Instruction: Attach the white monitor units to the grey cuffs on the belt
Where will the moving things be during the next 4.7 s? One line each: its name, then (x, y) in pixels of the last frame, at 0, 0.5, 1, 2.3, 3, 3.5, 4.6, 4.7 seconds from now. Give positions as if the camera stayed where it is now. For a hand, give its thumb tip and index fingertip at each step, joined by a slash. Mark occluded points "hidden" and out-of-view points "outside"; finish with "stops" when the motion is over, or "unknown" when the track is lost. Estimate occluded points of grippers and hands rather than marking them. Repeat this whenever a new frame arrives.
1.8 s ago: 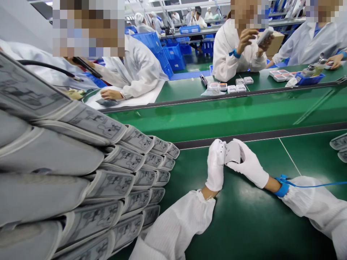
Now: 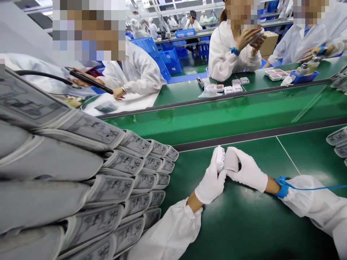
white monitor unit: (220, 159) (217, 155) (215, 157) (221, 164) (223, 173) (226, 184) (220, 185) (220, 186)
grey rolled cuff: (232, 160) (224, 168) (217, 171) (223, 181) (225, 190) (229, 198) (223, 201) (223, 202)
left hand: (225, 170)/(216, 148) (223, 162)/(219, 150) (222, 160)/(219, 151) (223, 163)/(223, 165) (229, 178)/(226, 170) (237, 210)/(233, 174) (226, 182)/(227, 178) (230, 188)/(228, 180)
right hand: (229, 171)/(226, 151) (231, 158)/(225, 154) (227, 163)/(222, 154) (227, 173)/(228, 170) (230, 179)/(224, 168) (228, 191)/(222, 173) (230, 186)/(219, 173) (230, 188)/(221, 174)

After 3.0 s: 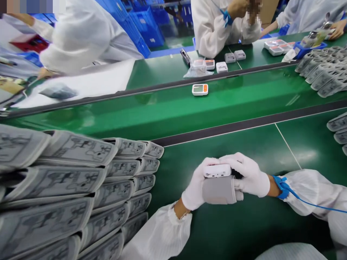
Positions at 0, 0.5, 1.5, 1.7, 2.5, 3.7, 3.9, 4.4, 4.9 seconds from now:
white monitor unit: (217, 170) (221, 180) (215, 184) (215, 184) (213, 180) (204, 185) (196, 185) (174, 185) (133, 184)
grey rolled cuff: (219, 190) (224, 197) (219, 202) (219, 202) (215, 199) (207, 195) (202, 196) (188, 199) (164, 205)
left hand: (224, 176)/(221, 167) (234, 214)/(229, 174) (220, 181)/(221, 176) (225, 187)/(222, 178) (224, 185)/(222, 182) (219, 184)/(219, 174) unknown
right hand: (225, 176)/(218, 165) (223, 191)/(216, 174) (225, 183)/(212, 172) (225, 188)/(214, 174) (225, 189)/(216, 176) (224, 170)/(223, 173) unknown

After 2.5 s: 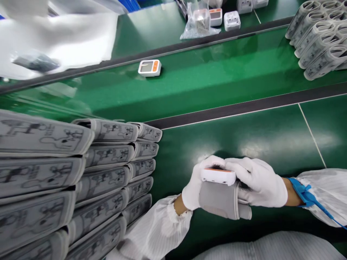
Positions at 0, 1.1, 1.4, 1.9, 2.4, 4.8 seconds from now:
white monitor unit: (218, 176) (205, 195) (193, 200) hidden hidden hidden
grey rolled cuff: (220, 199) (210, 201) (203, 208) (177, 229) hidden hidden
row of grey rolled cuffs: (301, 36) (301, 36) (301, 36) (301, 36) (301, 36) (180, 61)
row of grey rolled cuffs: (316, 38) (316, 38) (316, 38) (316, 38) (316, 38) (219, 54)
row of grey rolled cuffs: (330, 38) (330, 38) (330, 38) (330, 38) (330, 38) (249, 29)
left hand: (229, 175)/(228, 171) (224, 177)/(224, 163) unknown
right hand: (231, 181)/(222, 166) (229, 156)/(228, 158) unknown

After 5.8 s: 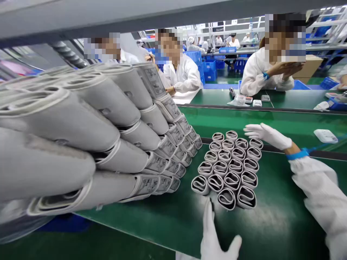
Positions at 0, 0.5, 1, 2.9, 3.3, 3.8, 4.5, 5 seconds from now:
row of grey rolled cuffs: (224, 157) (221, 161) (228, 166) (206, 150) stops
row of grey rolled cuffs: (235, 167) (235, 167) (235, 167) (234, 166) (234, 170) (233, 177) (229, 181) (226, 181)
white monitor unit: (325, 136) (325, 136) (325, 136) (325, 136) (325, 136) (325, 136) (244, 129) (250, 149)
left hand: (233, 238)/(207, 203) (234, 208)/(201, 192) (214, 200)/(205, 183) (221, 212)/(225, 201) unknown
right hand: (257, 124)/(244, 127) (232, 138)/(224, 136) (231, 146)/(223, 138) unknown

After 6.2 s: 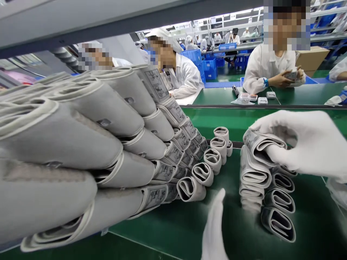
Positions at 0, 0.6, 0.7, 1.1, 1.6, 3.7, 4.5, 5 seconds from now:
row of grey rolled cuffs: (255, 172) (196, 143) (200, 142) (211, 145) (211, 144) (181, 157) stops
grey rolled cuff: (285, 155) (285, 155) (285, 155) (285, 155) (285, 155) (285, 155) (285, 155) (282, 179)
grey rolled cuff: (283, 167) (283, 167) (283, 167) (283, 167) (283, 167) (283, 167) (283, 167) (268, 179)
grey rolled cuff: (282, 183) (282, 183) (282, 183) (282, 183) (282, 183) (282, 183) (282, 183) (253, 180)
grey rolled cuff: (280, 201) (280, 201) (280, 201) (280, 201) (280, 201) (280, 201) (280, 201) (238, 182)
left hand: (249, 234)/(218, 194) (207, 202)/(131, 221) (195, 201)/(133, 206) (192, 199)/(159, 191) (205, 196)/(185, 189) (217, 226)/(214, 207) unknown
right hand: (272, 143)/(258, 136) (242, 100)/(238, 96) (233, 100)/(230, 100) (218, 113)/(223, 116) (226, 115)/(231, 116) (202, 165)/(203, 146) (290, 149)/(282, 135) (275, 188)/(278, 177)

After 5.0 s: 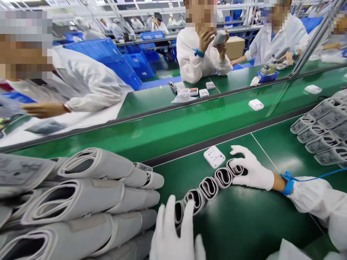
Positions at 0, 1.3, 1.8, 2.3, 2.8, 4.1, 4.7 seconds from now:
grey rolled cuff: (236, 168) (282, 139) stops
grey rolled cuff: (223, 177) (281, 150) stops
grey rolled cuff: (209, 188) (215, 205) (229, 201) (233, 173) stops
grey rolled cuff: (194, 200) (203, 211) (204, 211) (216, 210) (238, 180) (230, 180) (233, 185)
grey rolled cuff: hidden (173, 218) (185, 213) (198, 213) (196, 219) (179, 198) (179, 198)
white monitor unit: (214, 157) (214, 157) (214, 157) (214, 157) (214, 157) (214, 157) (221, 159)
white monitor unit: (256, 105) (256, 105) (256, 105) (256, 105) (256, 105) hidden (245, 152)
right hand: (232, 180)/(233, 168) (246, 161)/(250, 135) (221, 186)/(220, 179) (243, 156)/(240, 150) (240, 165)/(231, 167) unknown

